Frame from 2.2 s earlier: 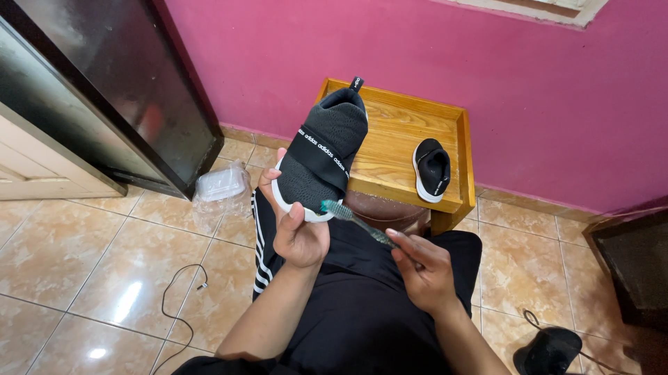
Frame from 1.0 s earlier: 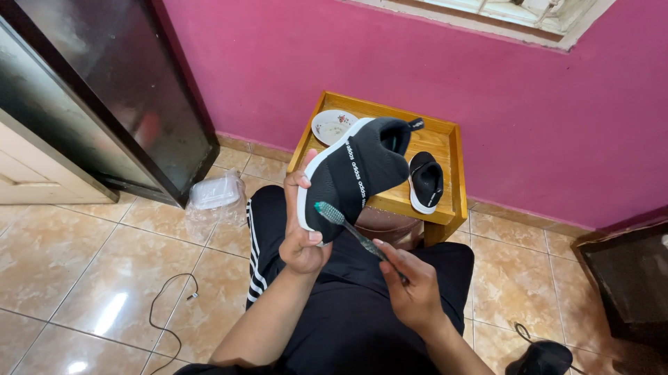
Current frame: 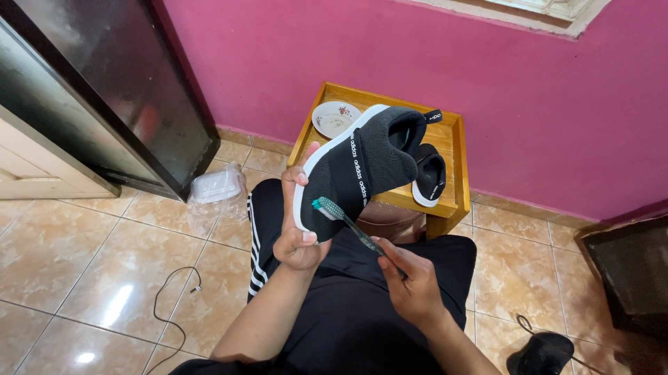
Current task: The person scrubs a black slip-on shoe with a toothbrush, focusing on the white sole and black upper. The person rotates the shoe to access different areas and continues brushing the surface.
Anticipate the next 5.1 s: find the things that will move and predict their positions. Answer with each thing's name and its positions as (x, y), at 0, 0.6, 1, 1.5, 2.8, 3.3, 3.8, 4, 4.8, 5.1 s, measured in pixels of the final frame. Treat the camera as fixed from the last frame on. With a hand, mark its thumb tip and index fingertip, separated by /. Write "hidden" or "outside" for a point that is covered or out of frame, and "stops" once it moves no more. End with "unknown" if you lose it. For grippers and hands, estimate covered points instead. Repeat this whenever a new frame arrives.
black slip-on shoe with white sole: (357, 165) (353, 163) (348, 161) (348, 161) (348, 165) (349, 164) (348, 165) (348, 165) (347, 165) (334, 159)
left hand: (314, 239)/(304, 183) (322, 241)/(307, 188) (323, 241)/(304, 188) (323, 239)/(304, 187) (314, 238)/(300, 184) (313, 237)/(299, 183) (311, 234)/(298, 181) (311, 234)/(299, 181) (310, 234)/(298, 181) (293, 228)/(280, 176)

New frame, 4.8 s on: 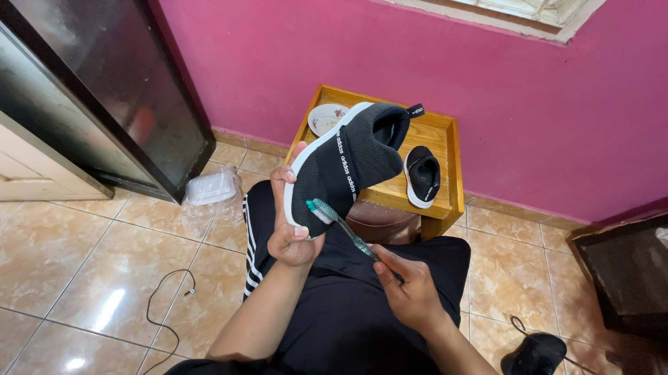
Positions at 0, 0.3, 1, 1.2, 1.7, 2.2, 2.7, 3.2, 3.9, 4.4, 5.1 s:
black slip-on shoe with white sole: (343, 165) (330, 159) (321, 158) (317, 156) (341, 164) (344, 162) (350, 164) (351, 164) (337, 158) (341, 159) (326, 164)
green toothbrush: (352, 235) (352, 239) (354, 244) (359, 243) (358, 241) (356, 241) (358, 239) (357, 238) (366, 235) (364, 237) (383, 216)
left hand: (306, 233)/(294, 181) (289, 227)/(277, 176) (266, 214)/(265, 171) (263, 217)/(260, 171) (302, 236)/(287, 181) (320, 236)/(303, 191) (331, 245)/(312, 196) (333, 243)/(316, 200) (326, 239)/(311, 203) (328, 240)/(315, 206) (291, 228)/(281, 182)
right hand: (377, 266)/(374, 244) (378, 266)/(373, 248) (379, 269)/(374, 249) (383, 269)/(378, 247) (380, 267)/(376, 246) (375, 271)/(371, 248) (373, 273)/(376, 249) (373, 273)/(375, 250) (394, 261)/(390, 242) (387, 266)/(386, 243) (400, 247)/(397, 230)

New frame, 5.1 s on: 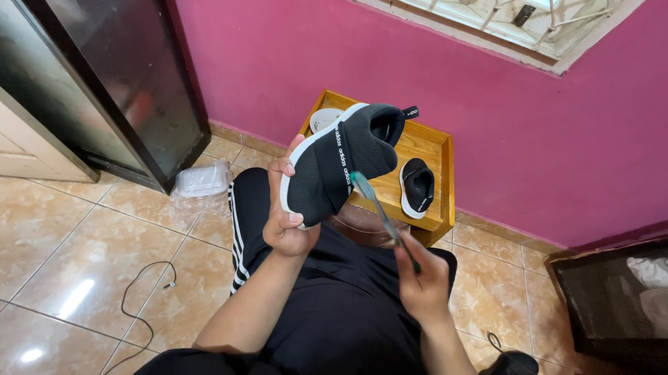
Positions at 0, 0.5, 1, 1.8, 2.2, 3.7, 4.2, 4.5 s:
green toothbrush: (384, 219) (355, 208) (364, 200) (387, 184) (384, 189) (377, 192) (349, 202) (359, 197)
left hand: (298, 221)/(292, 176) (296, 213)/(287, 172) (306, 223)/(293, 183) (323, 227)/(300, 193) (343, 230)/(318, 205) (321, 219)/(304, 147) (299, 200)/(286, 168) (288, 194)/(278, 168)
right hand: (398, 251)/(397, 233) (371, 235)/(373, 215) (376, 226)/(380, 209) (393, 216)/(394, 199) (397, 218)/(392, 201) (391, 221)/(390, 204) (369, 227)/(365, 207) (379, 225)/(376, 205)

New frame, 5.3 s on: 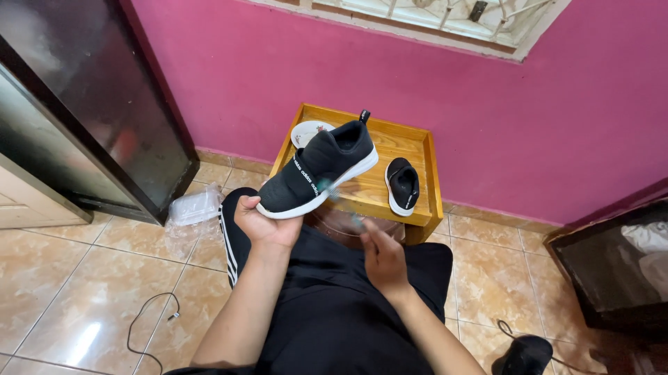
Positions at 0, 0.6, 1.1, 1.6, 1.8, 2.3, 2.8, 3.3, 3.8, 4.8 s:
black slip-on shoe with white sole: (317, 169) (327, 175) (316, 178) (319, 180) (322, 171) (325, 166) (332, 169) (334, 170) (340, 176) (346, 182)
green toothbrush: (348, 211) (354, 210) (323, 226) (321, 227) (325, 231) (348, 218) (370, 208) (409, 195) (441, 187) (434, 197)
left hand: (258, 202)/(265, 192) (266, 201)/(275, 197) (271, 204)/(269, 196) (275, 204)/(273, 194) (266, 200)/(271, 199) (257, 195)/(279, 178) (265, 192)/(289, 180) (267, 194)/(291, 180) (274, 189)/(296, 180) (279, 195)/(300, 187)
right hand: (364, 233)/(360, 216) (365, 231)/(362, 216) (341, 244)/(339, 228) (341, 248)/(339, 231) (341, 250)/(338, 236) (362, 235)/(357, 224) (379, 226)/(381, 214) (417, 216)/(415, 208) (442, 207)/(441, 201) (438, 217)/(435, 210)

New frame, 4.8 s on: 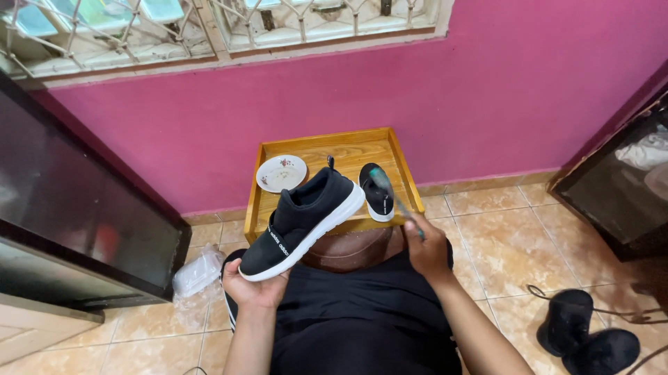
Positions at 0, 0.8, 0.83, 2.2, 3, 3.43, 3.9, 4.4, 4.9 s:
black slip-on shoe with white sole: (303, 221) (342, 216) (343, 216) (321, 210) (305, 199) (316, 203) (323, 204) (321, 204) (316, 203)
green toothbrush: (398, 203) (409, 183) (410, 183) (372, 225) (370, 218) (373, 212) (360, 236) (363, 235) (369, 221)
left hand: (238, 259)/(260, 242) (260, 252)/(269, 246) (260, 251)/(265, 245) (297, 254)/(293, 230) (280, 250)/(276, 227) (285, 253)/(288, 230) stops
right hand: (407, 222)/(403, 215) (370, 215)/(377, 205) (371, 213)/(379, 203) (391, 245)/(383, 226) (387, 245)/(381, 224) (383, 248)/(374, 228) (383, 257)/(376, 237) (384, 254)/(374, 234) (387, 245)/(381, 224)

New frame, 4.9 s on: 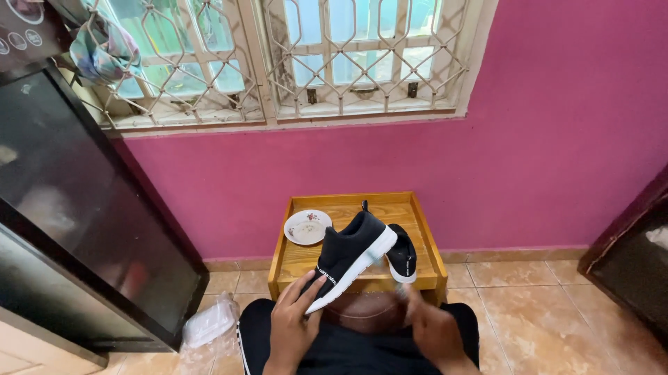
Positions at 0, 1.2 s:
green toothbrush: (395, 279) (410, 271)
right hand: (412, 306)/(407, 284) (434, 295)/(423, 273)

